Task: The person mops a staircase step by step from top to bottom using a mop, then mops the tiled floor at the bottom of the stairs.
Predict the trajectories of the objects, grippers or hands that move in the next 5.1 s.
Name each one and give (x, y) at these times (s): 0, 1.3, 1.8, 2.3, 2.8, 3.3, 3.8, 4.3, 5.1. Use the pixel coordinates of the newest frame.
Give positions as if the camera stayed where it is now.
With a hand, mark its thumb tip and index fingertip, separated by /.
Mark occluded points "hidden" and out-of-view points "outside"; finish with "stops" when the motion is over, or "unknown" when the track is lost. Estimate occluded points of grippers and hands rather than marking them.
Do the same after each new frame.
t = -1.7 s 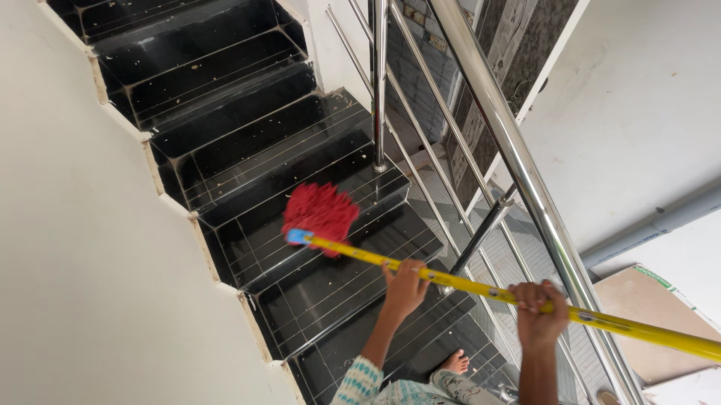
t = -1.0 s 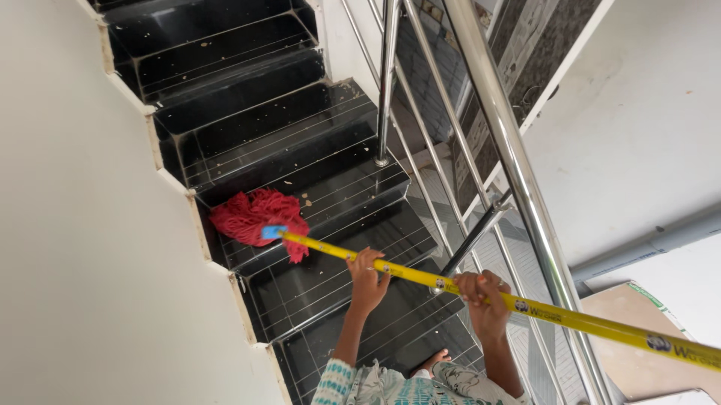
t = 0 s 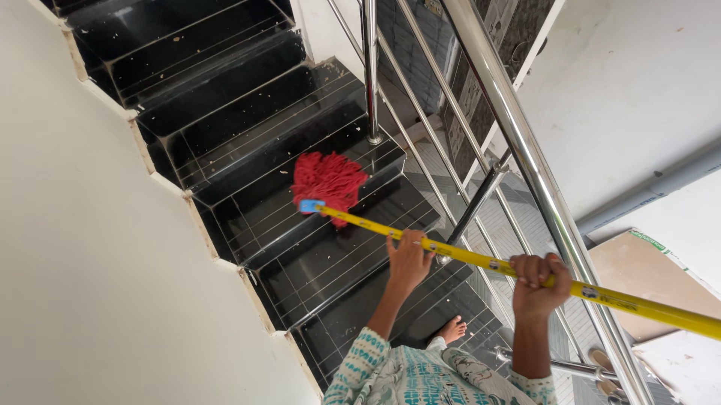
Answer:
red string mop with yellow handle: (434, 246) (427, 213) (362, 235) (341, 253) (430, 218) (432, 230) (358, 260) (395, 244) (457, 231)
left hand: (433, 256)/(426, 236) (427, 217)/(425, 204) (366, 242)/(360, 230) (343, 262)/(324, 241) (426, 228)/(424, 208) (431, 241)/(429, 224) (355, 268)/(349, 254) (392, 250)/(378, 229) (454, 239)/(450, 223)
right hand: (555, 260)/(548, 281) (492, 247)/(492, 271) (453, 245)/(451, 265) (404, 251)/(413, 271) (500, 250)/(499, 272) (544, 261)/(541, 281) (447, 260)/(450, 281) (469, 258)/(478, 279) (593, 250)/(580, 267)

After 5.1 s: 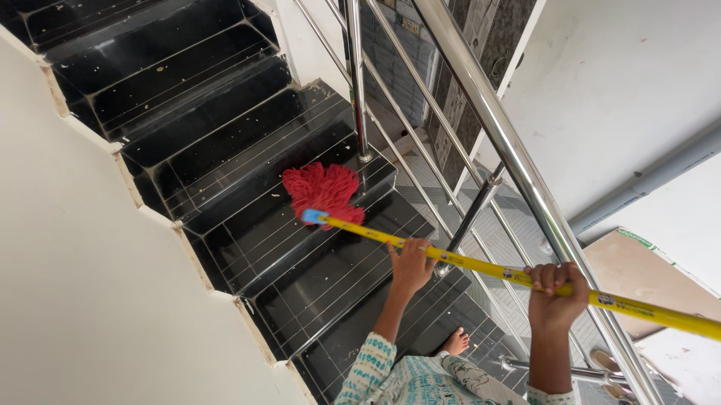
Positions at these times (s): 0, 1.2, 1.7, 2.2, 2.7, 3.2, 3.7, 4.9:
red string mop with yellow handle: (436, 254) (445, 242) (417, 254) (344, 277) (410, 228) (456, 223) (384, 237) (371, 271)
left hand: (435, 261)/(429, 245) (438, 244)/(435, 230) (414, 258)/(412, 246) (334, 281)/(330, 269) (402, 228)/(397, 217) (449, 227)/(446, 217) (374, 242)/(372, 233) (375, 267)/(366, 259)
right hand: (572, 267)/(562, 285) (547, 277)/(543, 296) (545, 275)/(541, 293) (422, 274)/(431, 293) (496, 246)/(500, 267) (577, 242)/(577, 261) (484, 226)/(491, 245) (501, 237)/(506, 259)

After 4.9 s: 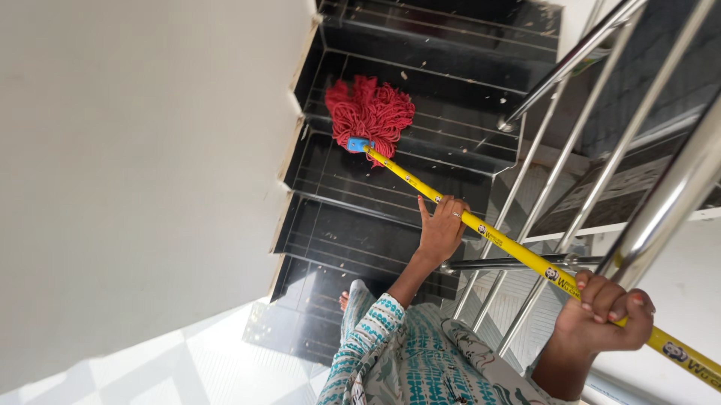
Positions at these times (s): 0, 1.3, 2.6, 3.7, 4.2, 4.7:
red string mop with yellow handle: (469, 219) (403, 246) (315, 275) (316, 296) (335, 299) (319, 341)
left hand: (464, 221)/(467, 209) (405, 245)/(401, 233) (329, 279)/(321, 260) (325, 296)/(323, 280) (332, 302)/(334, 290) (293, 352)/(298, 341)
right hand: (635, 303)/(613, 322) (518, 245)/(510, 258) (374, 254)/(375, 266) (428, 321)/(422, 342) unknown

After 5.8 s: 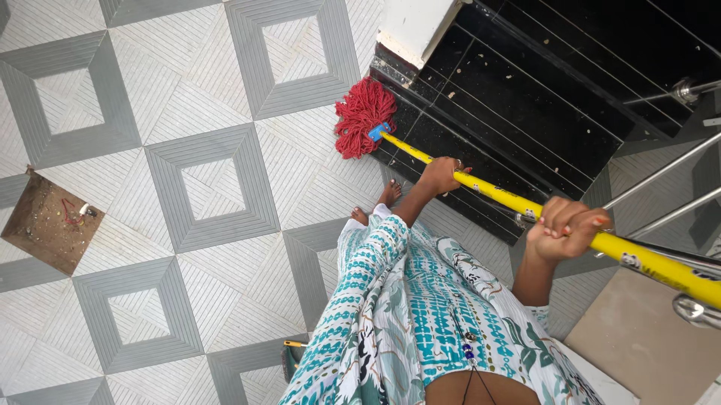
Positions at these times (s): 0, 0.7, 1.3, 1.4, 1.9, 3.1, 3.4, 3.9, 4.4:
red string mop with yellow handle: (466, 180) (443, 163) (378, 166) (370, 173) (309, 143) (181, 212) (132, 209) (193, 166) (197, 172)
left hand: (471, 176)/(461, 175) (442, 148)/(432, 160) (392, 158)/(387, 171) (389, 164)/(383, 176) (304, 188)/(294, 141) (40, 235)/(74, 242) outside (96, 159)/(101, 180) (99, 169)/(107, 189)
right hand: (594, 215)/(574, 222) (567, 160)/(553, 185) (400, 128)/(406, 164) (391, 127)/(393, 164) (282, 147)/(288, 149) (230, 208)/(234, 209) (177, 202)/(196, 205) (223, 167)/(232, 167) (228, 176)/(231, 173)

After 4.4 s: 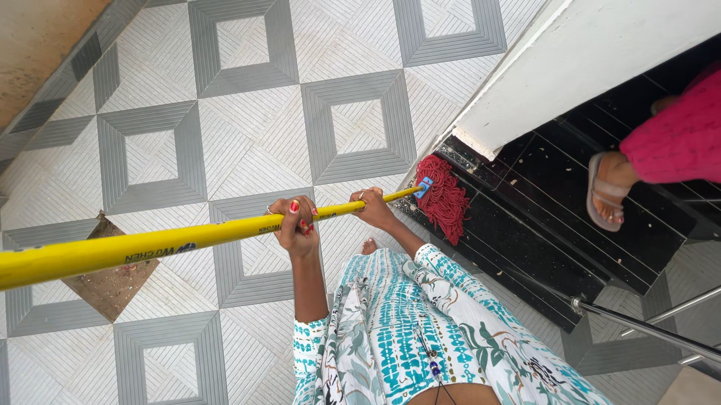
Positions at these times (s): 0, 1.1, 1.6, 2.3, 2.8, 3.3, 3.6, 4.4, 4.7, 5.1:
red string mop with yellow handle: (347, 208) (372, 217) (375, 222) (370, 222) (367, 221) (349, 185) (351, 126) (496, 112) (535, 144) (515, 163)
left hand: (297, 204)/(294, 224) (358, 201)/(349, 221) (363, 205)/(354, 225) (349, 206)/(341, 225) (347, 203)/(339, 223) (333, 151)/(327, 171) (374, 108)/(362, 126) (531, 99)/(518, 103) (546, 143)/(563, 111) (464, 181)/(473, 151)
right hand: (350, 211)/(353, 208) (375, 219)/(382, 219) (377, 225)/(383, 224) (373, 227)/(381, 226) (371, 228)/(378, 225) (350, 201)/(358, 200) (360, 158)/(364, 150) (457, 126)/(470, 117) (491, 145)/(501, 132) (628, 165)/(615, 171)

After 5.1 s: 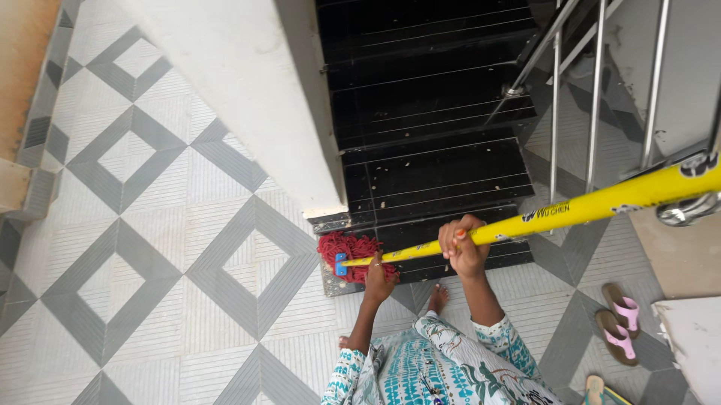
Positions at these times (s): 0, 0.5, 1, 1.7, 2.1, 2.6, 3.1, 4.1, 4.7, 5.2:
red string mop with yellow handle: (406, 254) (484, 242) (563, 149) (503, 144) (489, 136) (534, 143) (462, 131) (598, 153) (484, 142) (515, 134)
left hand: (396, 274)/(381, 249) (478, 240)/(460, 245) (575, 134)/(558, 141) (496, 146)/(508, 126) (475, 139)/(471, 108) (518, 155)/(529, 136) (444, 140)/(452, 121) (572, 165)/(584, 143) (465, 148)/(464, 130) (503, 140)/(495, 113)
right hand: (457, 232)/(456, 239) outside outside (625, 203)/(648, 161) (547, 204)/(554, 215) (621, 231)/(608, 231) (562, 199)/(544, 215) (692, 246)/(672, 258) (598, 203)/(580, 220) (603, 195)/(584, 216)

